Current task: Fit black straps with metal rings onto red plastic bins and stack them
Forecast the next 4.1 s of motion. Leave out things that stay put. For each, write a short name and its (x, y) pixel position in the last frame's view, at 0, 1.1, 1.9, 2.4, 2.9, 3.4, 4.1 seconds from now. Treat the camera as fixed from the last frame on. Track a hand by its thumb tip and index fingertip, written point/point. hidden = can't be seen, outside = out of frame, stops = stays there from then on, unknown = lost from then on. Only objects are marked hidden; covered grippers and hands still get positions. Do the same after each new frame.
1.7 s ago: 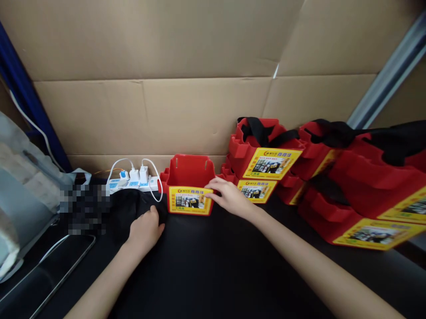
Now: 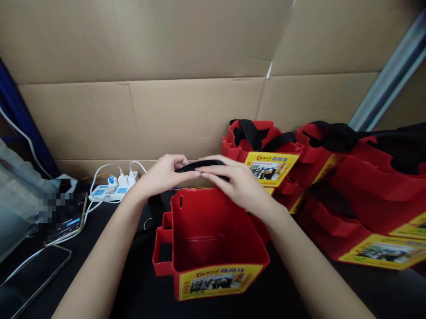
red plastic bin with yellow label: (213, 243) (213, 243) (213, 243) (213, 243) (213, 245) (179, 243) (179, 243)
black strap with metal rings: (194, 166) (203, 164) (206, 177) (204, 176) (224, 169) (207, 185) (227, 206)
left hand: (200, 171)/(188, 174) (161, 182)/(156, 186) (175, 185)/(176, 186) (199, 176)/(201, 171) (209, 197)/(205, 179) (176, 204)/(175, 208) (174, 204)/(174, 208)
right hand: (206, 174)/(194, 169) (281, 143)/(277, 140) (241, 168)/(238, 168) (212, 176)/(207, 176) (223, 173)/(212, 172) (211, 187)/(200, 187) (211, 197)/(206, 204)

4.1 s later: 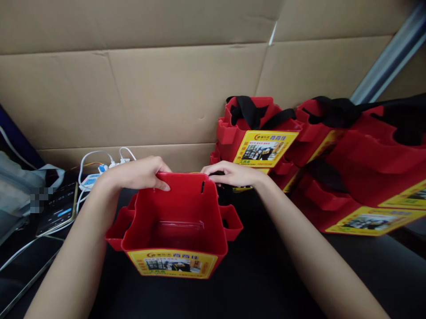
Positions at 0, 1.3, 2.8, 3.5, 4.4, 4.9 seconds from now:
red plastic bin with yellow label: (174, 226) (179, 226) (193, 227) (192, 224) (193, 225) (189, 226)
black strap with metal rings: (223, 188) (231, 194) (203, 201) (184, 203) (169, 226) (186, 185)
left hand: (168, 189)/(168, 193) (169, 189)/(172, 192) (171, 188)/(171, 199) (168, 208)/(164, 206) (174, 187)/(168, 197) (139, 183)/(143, 190)
right hand: (206, 180)/(202, 186) (214, 182)/(204, 171) (218, 180)/(212, 178) (212, 186)/(209, 185) (220, 187)/(210, 183) (234, 187)/(230, 188)

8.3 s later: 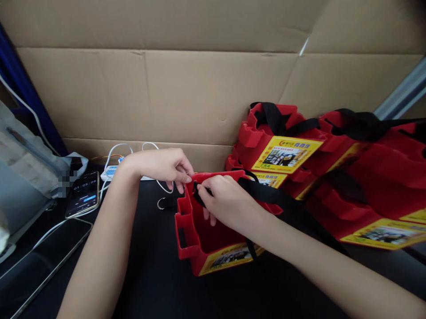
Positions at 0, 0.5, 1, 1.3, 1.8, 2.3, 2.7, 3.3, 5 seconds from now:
red plastic bin with yellow label: (225, 228) (224, 229) (237, 233) (241, 231) (243, 227) (244, 233) (245, 246) (239, 242) (239, 242)
black strap with metal rings: (201, 194) (202, 192) (224, 223) (237, 228) (226, 225) (173, 156) (171, 143) (203, 158) (194, 158)
left hand: (189, 182)/(195, 188) (186, 180)/(191, 189) (161, 148)/(161, 147) (197, 186)/(213, 190) (179, 167)/(197, 160) (170, 145)/(168, 144) (172, 127)/(174, 127) (166, 169)/(170, 178) (216, 143)/(200, 159)
right hand: (201, 187)/(201, 209) (196, 182)/(200, 191) (233, 179)/(219, 178) (236, 179)/(222, 178) (239, 178)/(222, 174) (242, 181)/(225, 179) (244, 192)/(224, 186) (237, 138)/(228, 134) unknown

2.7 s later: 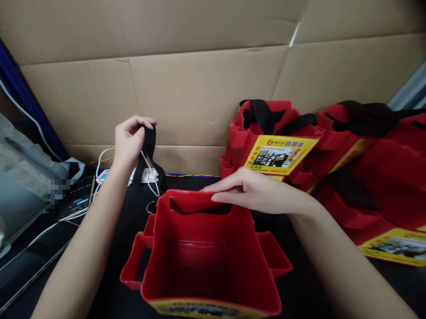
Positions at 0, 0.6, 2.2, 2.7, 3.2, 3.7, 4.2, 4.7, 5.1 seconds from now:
black strap with metal rings: (150, 146) (184, 160) (170, 161) (194, 164) (196, 164) (196, 165) (199, 160) (202, 165) (202, 163)
left hand: (149, 130)/(151, 130) (144, 173)/(149, 181) (191, 145)/(177, 161) (190, 145)/(180, 156) (202, 155)/(198, 162) (202, 159)/(197, 165) (204, 157)/(202, 148) (204, 160)/(201, 158) (202, 163)/(204, 157)
right hand: (214, 195)/(198, 189) (220, 139)/(212, 135) unknown

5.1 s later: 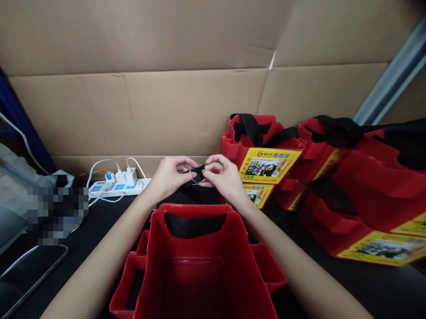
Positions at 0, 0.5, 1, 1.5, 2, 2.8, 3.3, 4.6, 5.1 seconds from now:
left hand: (197, 175)/(198, 168) (195, 170)/(195, 163) (195, 171)/(196, 164) (182, 174)/(188, 168) (183, 176)/(190, 171) (196, 173)/(197, 161) (196, 177)/(199, 165) (202, 175)/(203, 158) (193, 166)/(192, 158)
right hand: (201, 171)/(206, 164) (205, 162)/(199, 162) (201, 170)/(195, 168) (224, 154)/(224, 153) (219, 153)/(220, 151) (197, 177)/(197, 166) (205, 173)/(203, 164) (209, 173)/(205, 150) (213, 163)/(209, 163)

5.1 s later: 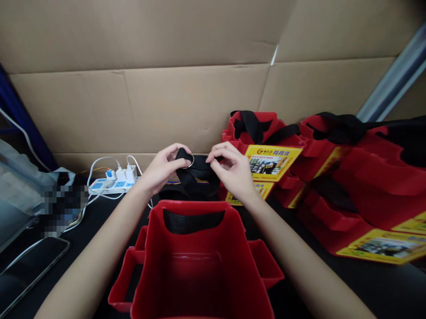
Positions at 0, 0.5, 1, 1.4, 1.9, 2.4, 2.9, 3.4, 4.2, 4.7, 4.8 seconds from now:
black strap with metal rings: (194, 170) (193, 178) (188, 177) (198, 170) (196, 164) (201, 180) (202, 180) (201, 179) (193, 161) (197, 158) (191, 153)
left hand: (192, 163)/(191, 155) (197, 176)/(198, 166) (187, 164)/(187, 159) (194, 155)/(193, 157) (199, 177)/(201, 167) (200, 185)/(199, 173) (198, 180)/(193, 178) (193, 175)/(189, 174) (176, 154)/(172, 155) (200, 175)/(198, 168) (196, 165)/(195, 157)
right hand: (212, 160)/(207, 160) (199, 174)/(206, 176) (205, 182)/(201, 176) (200, 170)/(204, 171) (202, 172)/(198, 165) (205, 190)/(193, 174) (206, 187)/(199, 172) (208, 189)/(201, 173) (217, 172)/(220, 174) (202, 166)/(196, 162) (201, 171)/(193, 156)

